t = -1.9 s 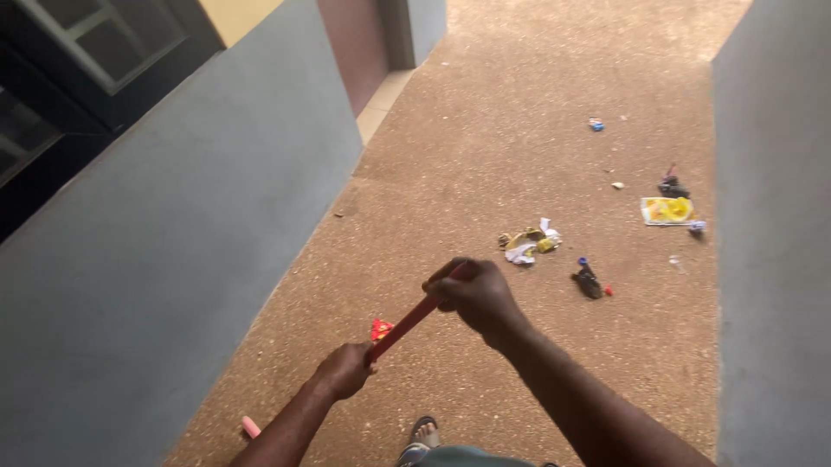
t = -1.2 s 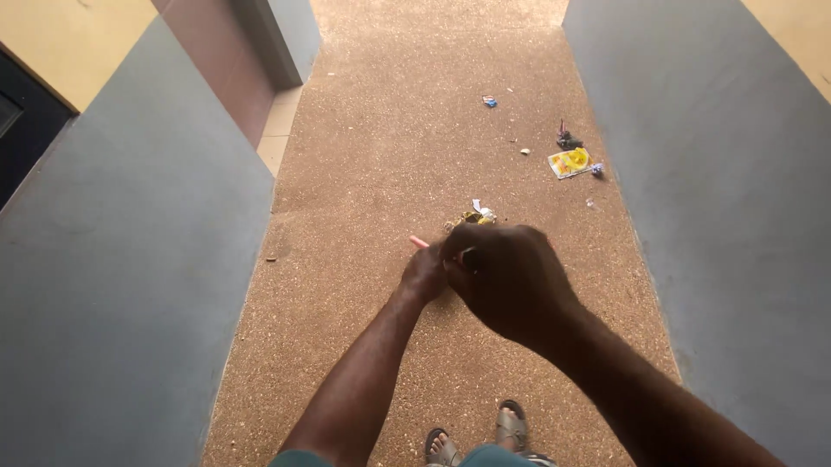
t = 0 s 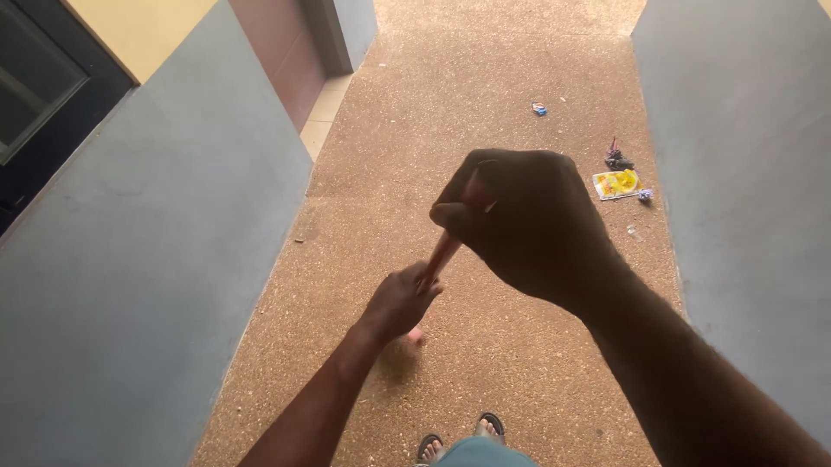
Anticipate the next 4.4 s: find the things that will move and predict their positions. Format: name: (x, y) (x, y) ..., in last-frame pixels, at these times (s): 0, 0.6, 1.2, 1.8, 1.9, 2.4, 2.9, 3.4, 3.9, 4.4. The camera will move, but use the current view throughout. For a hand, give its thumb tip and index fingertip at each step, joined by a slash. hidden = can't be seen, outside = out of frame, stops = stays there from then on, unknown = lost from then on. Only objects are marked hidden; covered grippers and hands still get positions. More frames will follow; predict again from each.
red-handled broom: (426, 280) (471, 289) (352, 324) (278, 345) (291, 304) (265, 303) (322, 323) (367, 200) (320, 218) (306, 143)
left hand: (443, 284)/(434, 281) (480, 293)/(474, 297) (372, 327)/(363, 319) (304, 339)/(294, 334) (321, 297)/(313, 293) (306, 302)/(298, 307) (354, 334)/(345, 329) (394, 216)/(393, 223) (340, 242)/(335, 247) (340, 172)/(336, 178)
right hand: (449, 213)/(458, 213) (485, 246)/(485, 240) (422, 229)/(422, 227) (294, 274)/(292, 276) (291, 247)/(290, 249) (287, 197)/(282, 198) (326, 240)/(327, 246) (377, 136)/(385, 141) (336, 170)/(349, 169) (294, 79)/(298, 81)

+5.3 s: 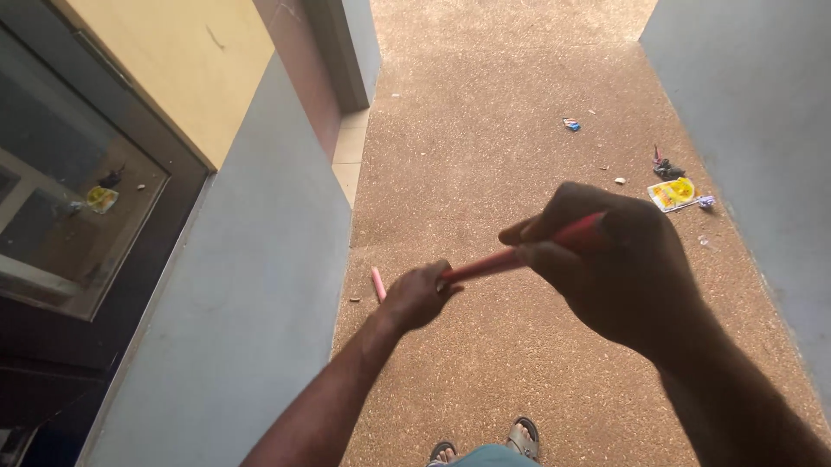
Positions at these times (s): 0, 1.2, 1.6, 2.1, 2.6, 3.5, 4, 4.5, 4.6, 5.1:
red-handled broom: (447, 278) (488, 254) (556, 221) (635, 147) (548, 175) (500, 118) (592, 104) (732, 67) (734, 71) (669, 147)
red snack wrapper: (607, 301) (607, 301) (607, 301) (626, 131) (609, 137) stops
crumpled white paper: (570, 239) (570, 239) (570, 239) (570, 239) (570, 239) (570, 239) (570, 239) (570, 239) (570, 239) (600, 221)
left hand: (460, 286)/(449, 289) (481, 283)/(474, 280) (541, 245)/(532, 242) (608, 180)/(599, 179) (534, 206)/(527, 206) (489, 155)/(482, 156) (577, 140)/(575, 139) (688, 121)/(676, 110) (692, 119)/(684, 110) (644, 167)/(634, 169)
right hand: (525, 247)/(534, 247) (594, 142)/(591, 143) (636, 142)/(632, 140) (782, 75)/(784, 70) (622, 101)/(616, 100) (591, 35)/(589, 44) (618, 40)/(625, 34) outside outside (697, 49)/(709, 44)

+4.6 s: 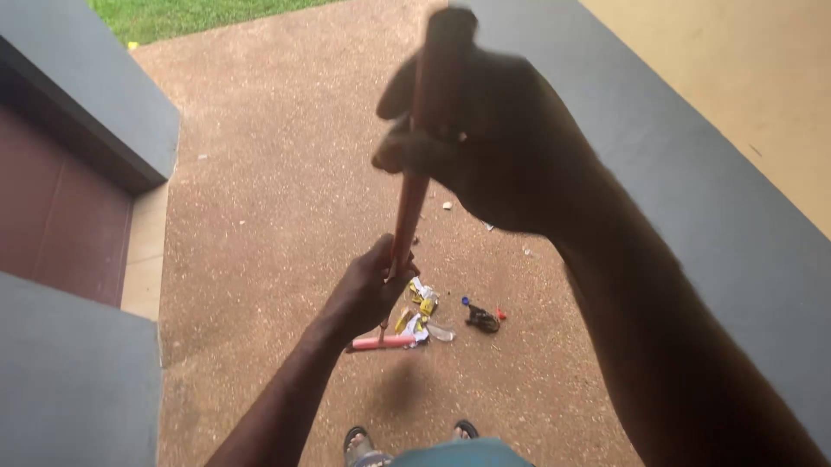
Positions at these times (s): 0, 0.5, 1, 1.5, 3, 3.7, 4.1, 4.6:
red-handled broom: (399, 259) (418, 285) (436, 242) (392, 330) (387, 285) (547, 302) (489, 298) (496, 224)
crumpled white paper: (415, 331) (415, 330) (426, 296) (452, 212) stops
blue bottle cap: (465, 301) (465, 301) (461, 210) (457, 103) (357, 58) stops
left hand: (416, 268)/(411, 251) (424, 280)/(420, 278) (449, 246)/(438, 231) (407, 327)/(399, 321) (390, 284)/(386, 275) (548, 311)/(538, 300) (486, 314)/(485, 312) (493, 249)/(489, 241)
right hand: (388, 146)/(403, 122) (371, 220)/(377, 216) (425, 195)/(447, 188) (339, 269)/(359, 251) (376, 262)/(385, 262) (615, 112)/(611, 70) (512, 223)/(513, 213) (583, 169)/(589, 115)

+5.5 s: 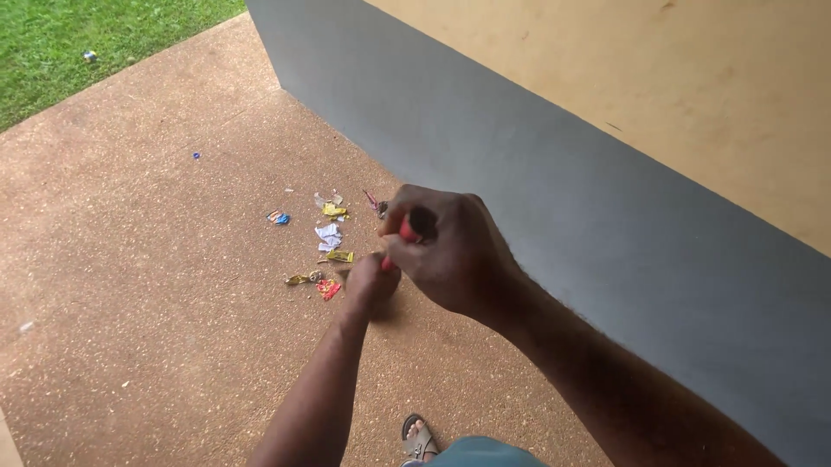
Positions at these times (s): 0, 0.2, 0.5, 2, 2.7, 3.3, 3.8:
red-handled broom: (388, 262) (394, 254) (477, 285) (448, 225) (534, 173) (380, 166) (457, 120)
crumpled black plastic bag: (347, 284) (329, 262) (298, 232) stops
gold and yellow wrapper: (338, 257) (311, 248) (282, 227) stops
left hand: (397, 261)/(392, 266) (398, 255)/(398, 253) (486, 301)/(483, 296) (443, 257)/(439, 257) (532, 229)/(530, 228) (374, 200)/(375, 203) (474, 179)/(474, 184)
right hand: (394, 240)/(395, 235) (430, 215)/(437, 199) (529, 142)/(527, 93) (464, 124)/(451, 99) (530, 7)/outside (411, 82)/(400, 74) outside

